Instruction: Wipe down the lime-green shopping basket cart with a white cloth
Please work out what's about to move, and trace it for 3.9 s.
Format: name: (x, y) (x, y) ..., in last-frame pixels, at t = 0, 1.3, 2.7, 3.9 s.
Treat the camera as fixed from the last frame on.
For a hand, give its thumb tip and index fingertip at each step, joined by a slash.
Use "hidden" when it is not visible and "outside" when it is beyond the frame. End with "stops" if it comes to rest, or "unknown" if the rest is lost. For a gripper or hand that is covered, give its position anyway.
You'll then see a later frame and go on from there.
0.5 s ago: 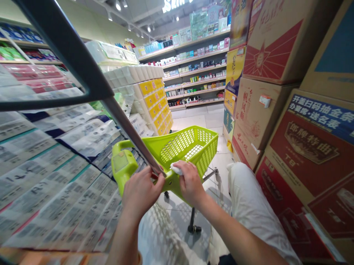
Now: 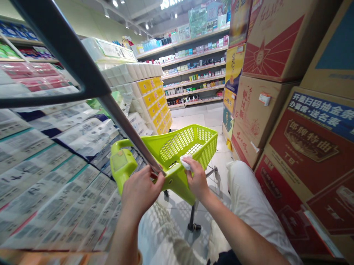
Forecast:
lime-green shopping cart: (170, 156) (168, 157) (168, 161) (167, 163)
white cloth: (185, 163) (187, 170) (189, 162) (189, 164)
left hand: (159, 173)/(158, 174) (156, 176)/(155, 176) (151, 182)/(150, 182) (122, 182)/(121, 178)
right hand: (188, 170)/(181, 161) (188, 173)/(182, 169) (193, 167)/(185, 161) (195, 170)/(186, 162)

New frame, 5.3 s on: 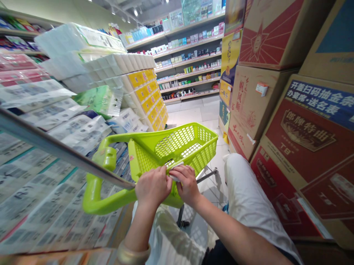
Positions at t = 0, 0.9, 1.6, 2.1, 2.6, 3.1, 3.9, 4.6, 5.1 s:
lime-green shopping cart: (163, 158) (165, 158) (167, 158) (169, 157) (170, 157) (171, 156) (171, 155) (170, 155) (167, 155)
white cloth: (174, 177) (193, 160) (187, 168) hidden hidden hidden (195, 158) (197, 156) (202, 155)
left hand: (166, 176)/(165, 175) (166, 176)/(166, 176) (166, 174)/(166, 176) (167, 167)/(168, 170) (167, 168)/(167, 170) (167, 168)/(168, 170) (168, 170)/(169, 171) (162, 165)/(161, 168) (157, 164)/(154, 169)
right hand: (176, 180)/(168, 174) (194, 166)/(187, 159) (190, 175)/(182, 168) (166, 192)/(160, 186) (171, 192)/(167, 190) (179, 180)/(174, 179) (198, 162)/(191, 157) (201, 159)/(193, 154) (208, 158)/(199, 153)

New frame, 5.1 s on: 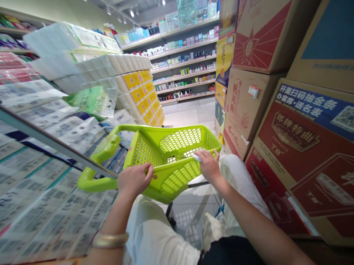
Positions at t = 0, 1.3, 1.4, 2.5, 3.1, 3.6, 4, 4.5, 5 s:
lime-green shopping cart: (161, 157) (161, 153) (161, 153) (161, 152) (160, 152) (162, 153) (160, 152) (162, 150) (167, 152)
white cloth: (196, 157) (191, 167) (206, 164) (188, 172) (225, 166) (180, 173) (217, 171) (203, 189) (205, 174)
left hand: (151, 166)/(148, 171) (166, 171)/(165, 170) (165, 171)/(165, 170) (167, 170)/(168, 168) (166, 170)/(167, 168) (165, 172)/(165, 172) (162, 172)/(163, 172) (166, 165)/(166, 157) (185, 178)/(186, 179)
right hand: (203, 159)/(194, 154) (197, 168)/(188, 162) (212, 170)/(203, 162) (194, 174)/(184, 168) (228, 169)/(223, 160) (183, 173)/(174, 168) (220, 173)/(210, 167) (209, 192)/(199, 185) (207, 179)/(199, 171)

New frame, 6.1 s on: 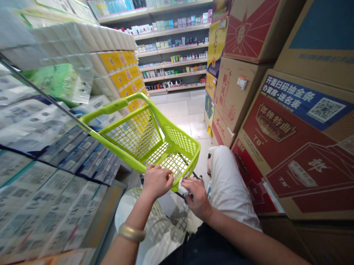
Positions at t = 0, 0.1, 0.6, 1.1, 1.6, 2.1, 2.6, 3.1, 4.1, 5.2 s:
white cloth: (183, 187) (177, 194) (188, 171) (197, 152) (198, 150) (194, 159) (177, 178) (179, 157) (184, 154) (173, 161)
left hand: (172, 174)/(170, 180) (171, 174)/(169, 181) (171, 172)/(172, 176) (171, 173)/(171, 179) (169, 176)/(172, 180) (154, 177)/(162, 174) (171, 168)/(176, 171) (168, 171)/(171, 173) (168, 177)/(173, 178) (165, 180)/(170, 182)
right hand: (187, 192)/(179, 185) (184, 197)/(174, 192) (192, 180)/(184, 176) (201, 155)/(193, 153) (202, 150)/(194, 151) (198, 161)/(189, 160) (187, 185)/(175, 184) (185, 164)/(174, 157) (188, 156)/(178, 153) (176, 165)/(168, 168)

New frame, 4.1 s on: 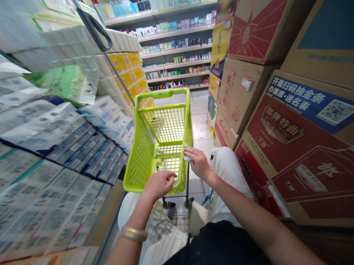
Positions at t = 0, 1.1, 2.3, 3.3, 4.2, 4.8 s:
white cloth: (187, 155) (177, 162) (178, 150) (168, 162) (183, 126) (181, 158)
left hand: (171, 177)/(176, 179) (168, 181)/(173, 183) (164, 180)/(169, 181) (164, 166)/(162, 159) (168, 177)/(171, 175) (168, 176)/(171, 178)
right hand: (191, 157)/(182, 154) (179, 166)/(172, 169) (181, 156)/(173, 156) (170, 171)/(163, 171) (189, 128)/(179, 125) (183, 162)/(175, 156)

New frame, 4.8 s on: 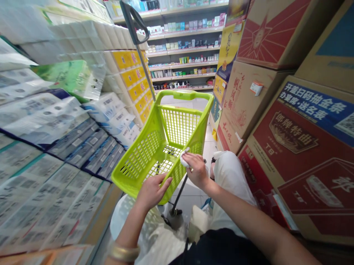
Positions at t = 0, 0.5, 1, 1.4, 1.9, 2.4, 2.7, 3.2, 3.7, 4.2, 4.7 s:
lime-green shopping cart: (165, 146) (165, 145) (164, 145) (164, 147) (164, 147) (164, 146) (164, 146) (163, 145) (162, 144) (164, 139) (162, 136)
white cloth: (185, 160) (181, 152) (189, 138) (190, 140) (180, 154) (176, 157) (191, 136) (178, 153) (173, 152) (193, 124) (186, 124)
left hand: (171, 178)/(173, 180) (170, 179)/(172, 181) (170, 179)/(172, 182) (169, 182)/(170, 181) (168, 182)/(170, 179) (168, 182)/(170, 181) (168, 182)/(169, 181) (163, 181)/(166, 180) (159, 176)/(162, 178) (148, 169)/(150, 165) (139, 163)/(138, 161)
right hand: (187, 164)/(179, 157) (187, 154)/(176, 153) (192, 141)/(183, 139) (195, 141)/(184, 140) (185, 155)/(175, 156) (181, 161)/(171, 160) (196, 139)/(186, 136) (182, 153)/(173, 155) (177, 153)/(168, 154) (196, 124)/(187, 123) (188, 125)/(181, 124)

